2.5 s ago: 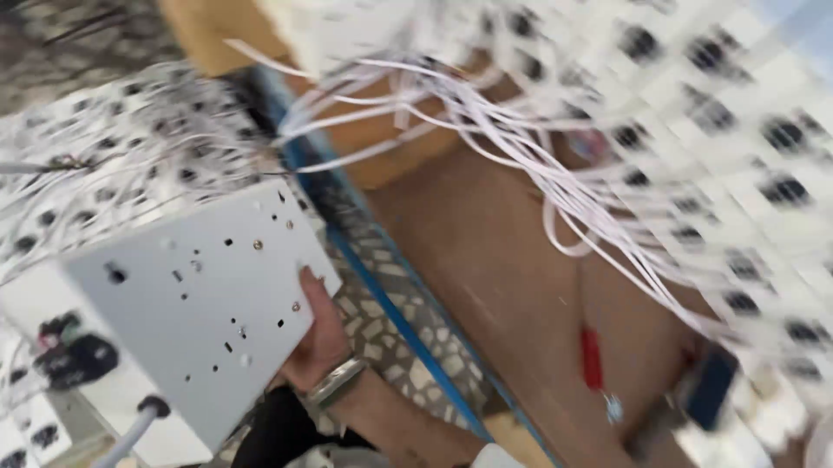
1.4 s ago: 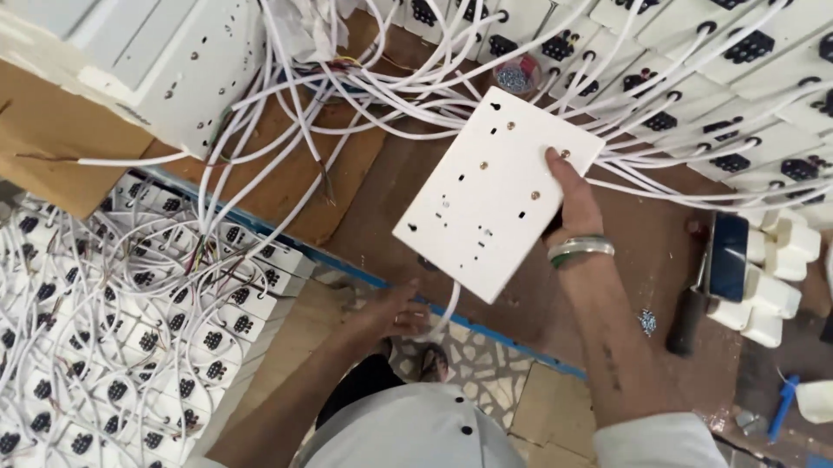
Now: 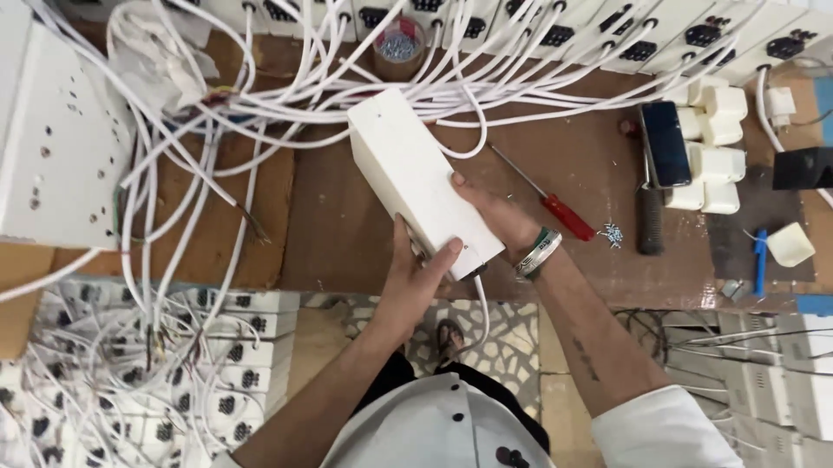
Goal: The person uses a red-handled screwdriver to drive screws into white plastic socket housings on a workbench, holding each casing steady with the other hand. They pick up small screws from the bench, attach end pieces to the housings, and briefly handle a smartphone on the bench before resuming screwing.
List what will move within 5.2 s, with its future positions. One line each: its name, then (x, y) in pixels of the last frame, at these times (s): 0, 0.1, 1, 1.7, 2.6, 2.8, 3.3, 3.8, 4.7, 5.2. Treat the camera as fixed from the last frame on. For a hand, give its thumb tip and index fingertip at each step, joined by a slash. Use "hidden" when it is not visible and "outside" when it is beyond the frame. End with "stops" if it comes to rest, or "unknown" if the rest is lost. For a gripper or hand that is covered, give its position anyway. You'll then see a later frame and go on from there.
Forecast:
white box housing with cable: (423, 182) (413, 186) (483, 182) stops
small white plastic end cap: (720, 164) (720, 164) (773, 168) (763, 219) (637, 282) (630, 280) (608, 274) (598, 273) (591, 270) (562, 250)
red-handled screwdriver: (549, 200) (549, 200) (549, 200) (549, 200) (541, 195) (555, 208) (613, 278) (662, 313) (660, 305) (629, 293)
left hand: (455, 245)/(402, 213) (455, 244)/(411, 213) (490, 286)/(452, 272) (689, 267)/(659, 229) (579, 293)/(560, 278) (573, 291)/(552, 275) (552, 279)/(553, 273) (558, 279)/(554, 275) (565, 281)/(562, 278) (540, 260)/(531, 253)
right hand: (453, 181)/(431, 192) (452, 182)/(427, 192) (702, 170)/(744, 149) (670, 229)/(664, 209) (570, 222)/(576, 202) (589, 223)/(579, 222) (662, 297)/(640, 292) (703, 328)/(688, 312) (694, 324)/(689, 298) (664, 308)/(657, 287)

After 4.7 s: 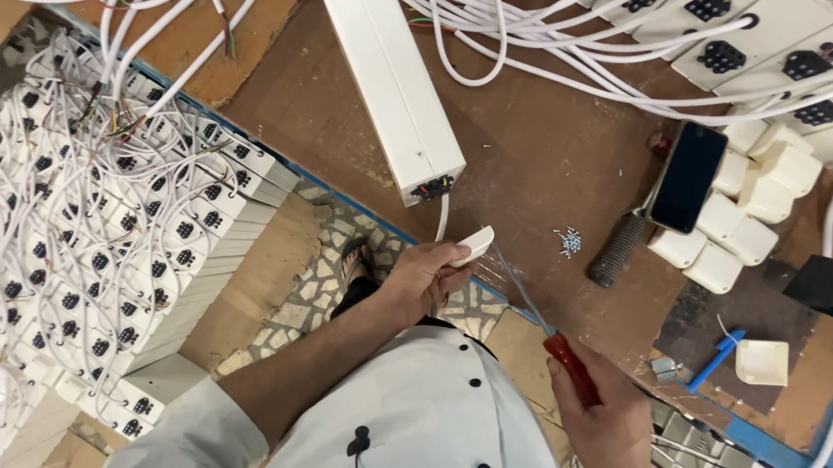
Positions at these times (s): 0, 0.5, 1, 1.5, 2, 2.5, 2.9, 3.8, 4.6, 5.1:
white box housing with cable: (394, 88) (394, 88) (394, 88) (394, 88) (394, 88) (394, 88) (394, 88) (408, 95) (411, 100) (392, 90)
small white plastic end cap: (472, 244) (443, 200) (443, 190) stops
red-handled screwdriver: (551, 335) (512, 299) (512, 292) (501, 278) (493, 274) (487, 276) (486, 268) (496, 275) (497, 278) (553, 355)
left hand: (459, 251)/(468, 252) (429, 207)/(437, 202) (441, 209)/(451, 212) (478, 220)/(486, 230) (478, 215)/(483, 226) (474, 209)/(483, 215) (476, 207)/(482, 214) outside outside (528, 148)/(534, 118)
right hand: (554, 366)/(571, 339) (521, 325)/(534, 302) (535, 309)/(522, 311) (508, 323)/(516, 307) (504, 318)/(506, 310) (519, 302)/(502, 309) (508, 301)/(501, 304) (501, 314)/(529, 301) (534, 302)/(510, 317) (538, 365)/(544, 362)

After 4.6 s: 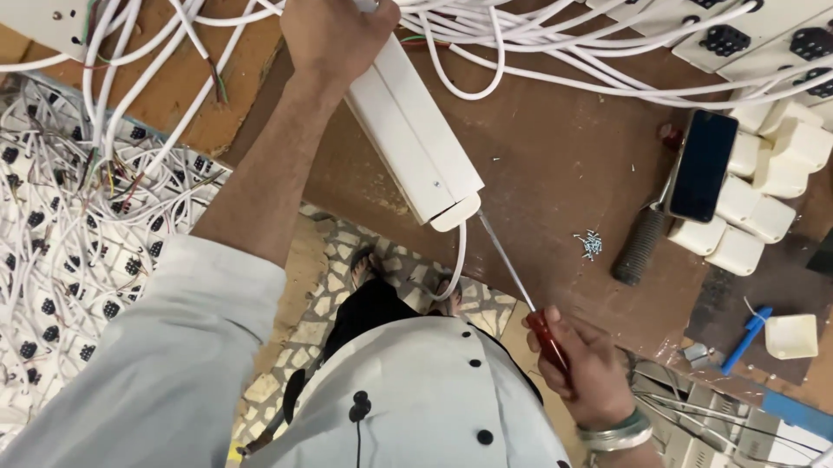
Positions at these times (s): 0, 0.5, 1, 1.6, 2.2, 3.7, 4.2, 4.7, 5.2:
red-handled screwdriver: (534, 312) (568, 353) (591, 390) (568, 378) (524, 384) (523, 315) (514, 310) (507, 312) (499, 319)
left hand: (388, 7)/(360, 12) (546, 176)/(550, 147) (565, 251)/(562, 245) (488, 271)/(495, 272) (456, 274)/(464, 275) (455, 216)/(463, 211) (453, 214)/(461, 218) (452, 217)/(461, 222) (448, 233)/(471, 230)
right hand: (559, 314)/(537, 330) (566, 368)/(569, 363) (591, 406)/(591, 398) (568, 398)/(575, 380) (526, 405)/(529, 389) (523, 331)/(522, 316) (517, 317)/(509, 319) (509, 321)/(500, 325) (515, 315)/(489, 337)

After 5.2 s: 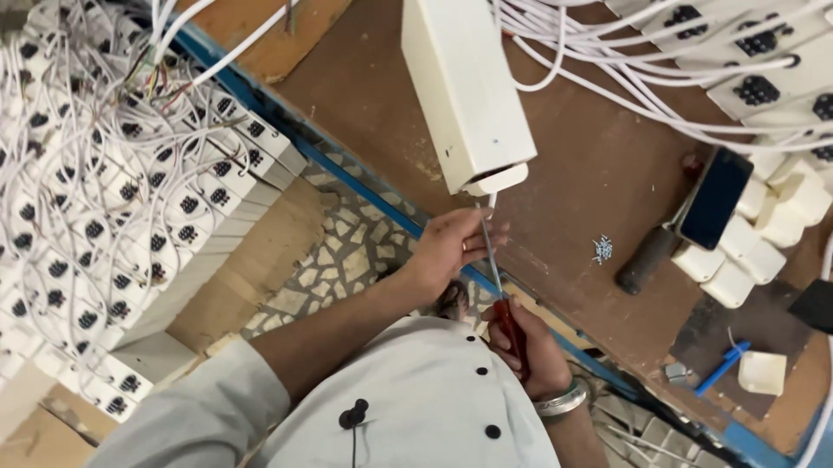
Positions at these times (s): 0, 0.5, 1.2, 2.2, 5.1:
white box housing with cable: (465, 78) (465, 78) (465, 78) (453, 106) hidden
red-handled screwdriver: (501, 300) (503, 304) (504, 304) (501, 308) (542, 297)
left hand: (472, 206)/(491, 211) (479, 222)/(486, 227) (485, 221)/(491, 231) (475, 5)/outside unknown
right hand: (518, 298)/(487, 317) (514, 309)/(493, 316) (499, 318)/(510, 309) (508, 320)/(503, 317) (541, 307)/(550, 298)

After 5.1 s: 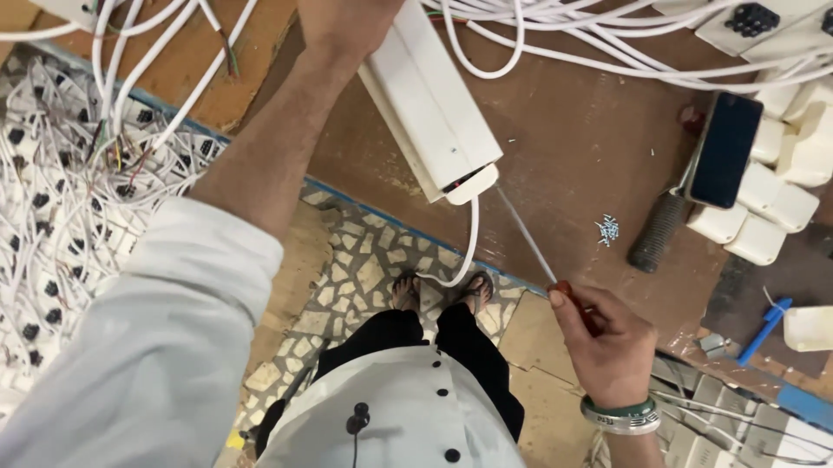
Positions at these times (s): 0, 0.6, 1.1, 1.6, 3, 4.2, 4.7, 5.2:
small white plastic end cap: (472, 185) (483, 183) (484, 178) (478, 179) (490, 180) (489, 181) (495, 182) (497, 187)
red-handled screwdriver: (557, 285) (585, 299) (559, 314) (541, 307) (553, 287) (566, 325) (557, 323) (551, 328)
right hand: (557, 297)/(566, 285) (585, 318)/(586, 306) (560, 337)/(568, 316) (543, 329)/(551, 308) (552, 303)/(564, 283) (569, 348)/(572, 324) (557, 340)/(557, 321) (554, 347)/(556, 324)

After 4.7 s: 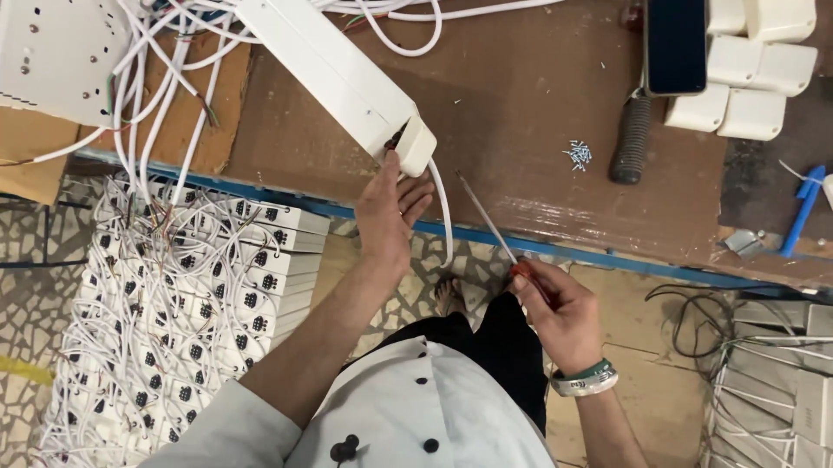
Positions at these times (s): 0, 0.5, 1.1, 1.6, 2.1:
red-handled screwdriver: (517, 265) (507, 271) (516, 259) (529, 257) (442, 125)
left hand: (388, 162)/(407, 159) (391, 161)/(410, 170) (389, 175)/(408, 177) (393, 183)/(401, 170) (397, 179)/(398, 165)
right hand: (518, 281)/(520, 265) (512, 287)/(515, 266) (517, 279)/(526, 254) (523, 283)/(521, 283) (397, 169)/(427, 148)

